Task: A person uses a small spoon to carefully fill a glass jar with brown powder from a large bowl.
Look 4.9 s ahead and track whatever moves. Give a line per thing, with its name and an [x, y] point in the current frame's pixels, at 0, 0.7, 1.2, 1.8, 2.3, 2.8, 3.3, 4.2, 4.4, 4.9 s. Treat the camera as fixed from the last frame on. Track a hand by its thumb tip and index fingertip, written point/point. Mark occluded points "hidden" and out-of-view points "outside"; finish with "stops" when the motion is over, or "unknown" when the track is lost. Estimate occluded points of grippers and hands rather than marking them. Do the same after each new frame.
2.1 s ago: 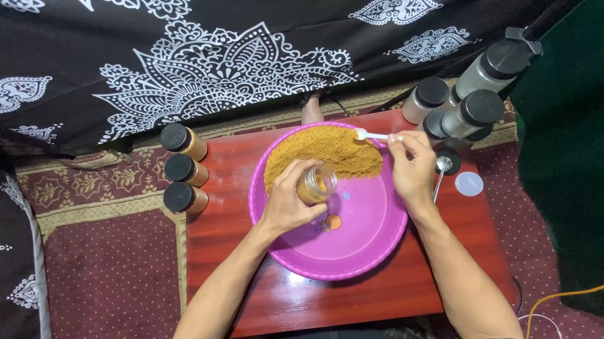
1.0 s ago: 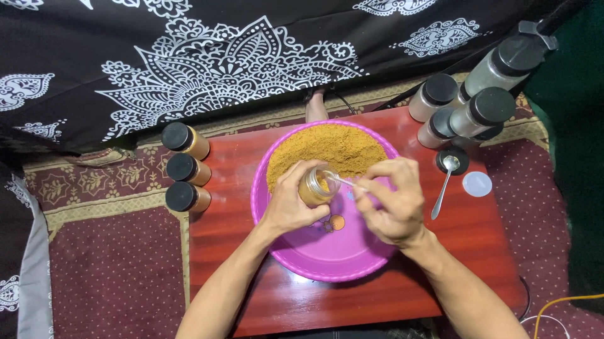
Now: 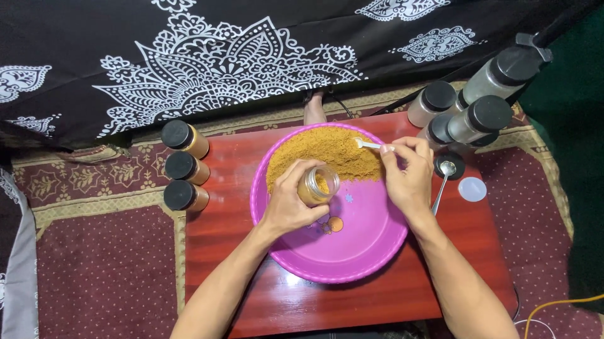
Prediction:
small white plastic spoon: [372, 146] [355, 180] [338, 190] [380, 142] [370, 146] [379, 142] [350, 178] [361, 164] [376, 141] [366, 141]
left hand: [321, 204]/[322, 165] [329, 213]/[333, 164] [329, 218]/[336, 168] [326, 214]/[332, 168] [327, 215]/[333, 170] [328, 213]/[324, 170] [327, 211]/[326, 169] [326, 205]/[323, 162] [323, 200]/[317, 157] [324, 197]/[317, 155]
right hand: [384, 149]/[382, 151] [376, 174]/[372, 181] [343, 196]/[348, 195] [399, 144]/[397, 150] [382, 150]/[381, 152] [399, 146]/[390, 147] [368, 175]/[363, 181] [381, 170]/[381, 174] [390, 143]/[391, 150] [378, 147]/[376, 148]

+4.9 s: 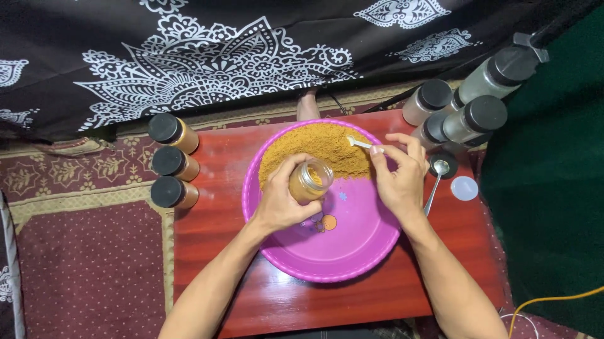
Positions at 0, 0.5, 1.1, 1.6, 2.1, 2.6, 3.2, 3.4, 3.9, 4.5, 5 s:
small open glass jar: [311, 181] [311, 183] [313, 190] [313, 187] [315, 186] [318, 189] stops
small white plastic spoon: [362, 145] [375, 142] [340, 182] [357, 169] [373, 140] [370, 141] [352, 182] [343, 187] [340, 192] [384, 151] [372, 149]
left hand: [319, 202]/[313, 159] [319, 203]/[317, 161] [319, 217]/[324, 170] [318, 212]/[323, 168] [320, 211]/[324, 165] [321, 213]/[324, 165] [319, 215]/[326, 170] [321, 218]/[328, 171] [319, 218]/[325, 173] stops
right hand: [374, 152]/[372, 152] [396, 144]/[385, 146] [346, 184]/[348, 186] [381, 175]/[377, 180] [387, 142]/[387, 149] [384, 147]/[380, 150] [370, 179]/[365, 185] [356, 188]/[356, 191] [351, 200]/[355, 202] [400, 149]/[401, 162] [386, 150]/[384, 159]

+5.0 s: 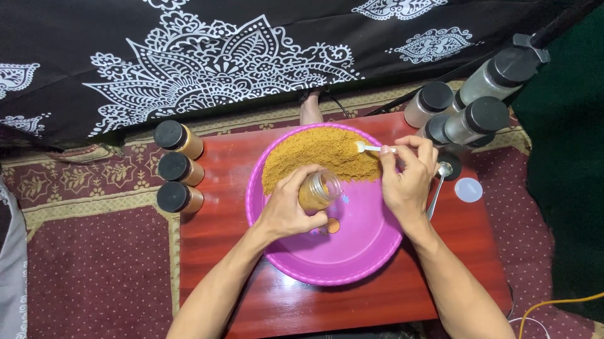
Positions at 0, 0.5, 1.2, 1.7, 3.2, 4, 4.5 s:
small white plastic spoon: [373, 148] [376, 147] [350, 184] [341, 190] [377, 144] [346, 189] [335, 191]
left hand: [320, 213]/[324, 169] [320, 214]/[324, 170] [321, 220]/[328, 177] [324, 224]/[331, 179] [321, 216]/[324, 171] [330, 220]/[323, 178] [327, 220]/[328, 179]
right hand: [386, 149]/[385, 158] [397, 148]/[388, 156] [368, 180]/[364, 189] [348, 197]/[353, 198] [396, 147]/[389, 153] [363, 187]/[360, 193] [342, 199]/[348, 198]

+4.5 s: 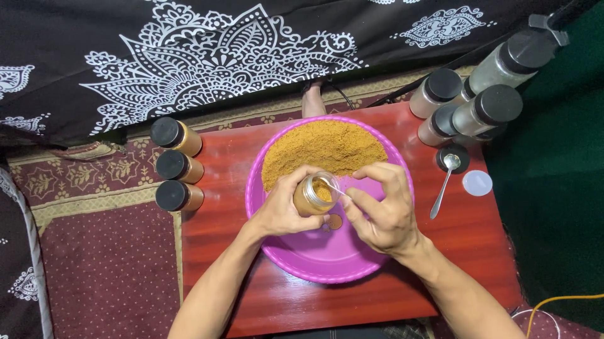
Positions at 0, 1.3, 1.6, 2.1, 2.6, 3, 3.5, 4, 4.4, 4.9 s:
small open glass jar: [316, 195] [314, 186] stops
small white plastic spoon: [335, 189] [371, 137] [378, 137] [345, 174] [334, 181] [370, 150] [377, 136] [366, 139] [376, 133] [350, 175]
left hand: [328, 219]/[329, 177] [320, 208]/[322, 166] [319, 209]/[321, 160] [318, 212]/[322, 164] [321, 214]/[326, 167] [320, 213]/[323, 165] [326, 206]/[320, 163] [320, 203]/[319, 160] [320, 203]/[319, 163] [322, 212]/[319, 161]
right hand: [343, 198]/[349, 196] [385, 140]/[382, 145] [403, 137]/[391, 144] [365, 172]/[360, 177] [342, 191]/[347, 189] [395, 154]/[393, 163] [394, 135]/[394, 147] [379, 144]/[377, 147] [396, 139]/[388, 143] [372, 171]/[366, 179]

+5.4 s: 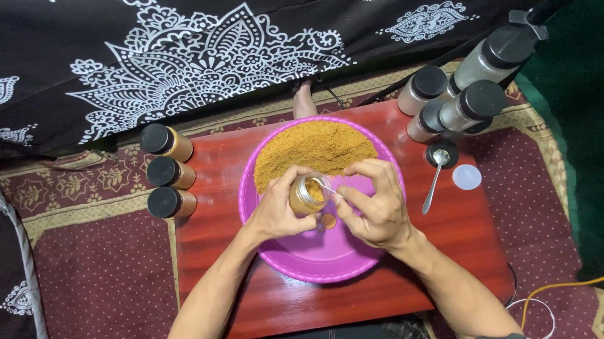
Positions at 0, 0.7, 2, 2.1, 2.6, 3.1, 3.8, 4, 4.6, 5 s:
small open glass jar: [309, 194] [322, 187] [324, 192] [324, 192] [320, 184] [312, 177] [313, 179] [315, 180] [318, 184] [318, 184]
small white plastic spoon: [327, 188] [382, 145] [363, 138] [362, 139] [377, 138] [381, 140] [368, 142] [366, 141] [359, 167] [338, 179]
left hand: [318, 216]/[317, 175] [338, 209]/[327, 162] [337, 211]/[327, 169] [338, 212]/[327, 169] [335, 201]/[322, 164] [331, 190]/[315, 155] [330, 194]/[319, 157] [330, 196]/[320, 159] [333, 203]/[326, 163] [334, 203]/[327, 161]
right hand: [335, 196]/[340, 194] [409, 140]/[395, 157] [377, 140]/[374, 140] [375, 140]/[375, 141] [393, 133]/[390, 141] [394, 138]/[392, 144] [379, 140]/[381, 145] [378, 140]/[380, 143] [377, 157]/[374, 168] [340, 183]/[341, 181]

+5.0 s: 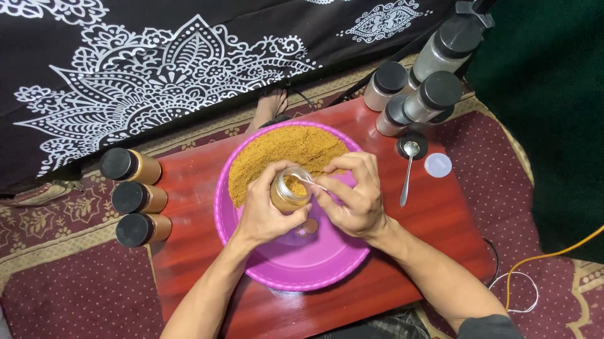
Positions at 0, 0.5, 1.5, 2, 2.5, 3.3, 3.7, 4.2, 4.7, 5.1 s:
small open glass jar: [292, 189] [286, 185] [286, 183] [291, 190] [293, 187] [293, 182] [291, 178] stops
small white plastic spoon: [311, 183] [345, 144] [346, 135] [321, 174] [309, 180] [342, 132] [341, 128] [336, 154] [312, 166] [314, 169]
left hand: [310, 207]/[299, 165] [306, 201]/[291, 164] [306, 198]/[290, 162] [308, 206]/[299, 164] [308, 206]/[300, 165] [306, 199]/[293, 159] [305, 194]/[291, 154] [307, 194]/[288, 157] stops
right hand: [313, 186]/[314, 184] [361, 142]/[363, 150] [364, 129]/[361, 136] [335, 168]/[336, 174] [316, 191]/[320, 187] [353, 129]/[357, 133] [354, 127]/[356, 131] [351, 141]/[352, 151] [314, 168]/[320, 168] [322, 173]/[327, 172]

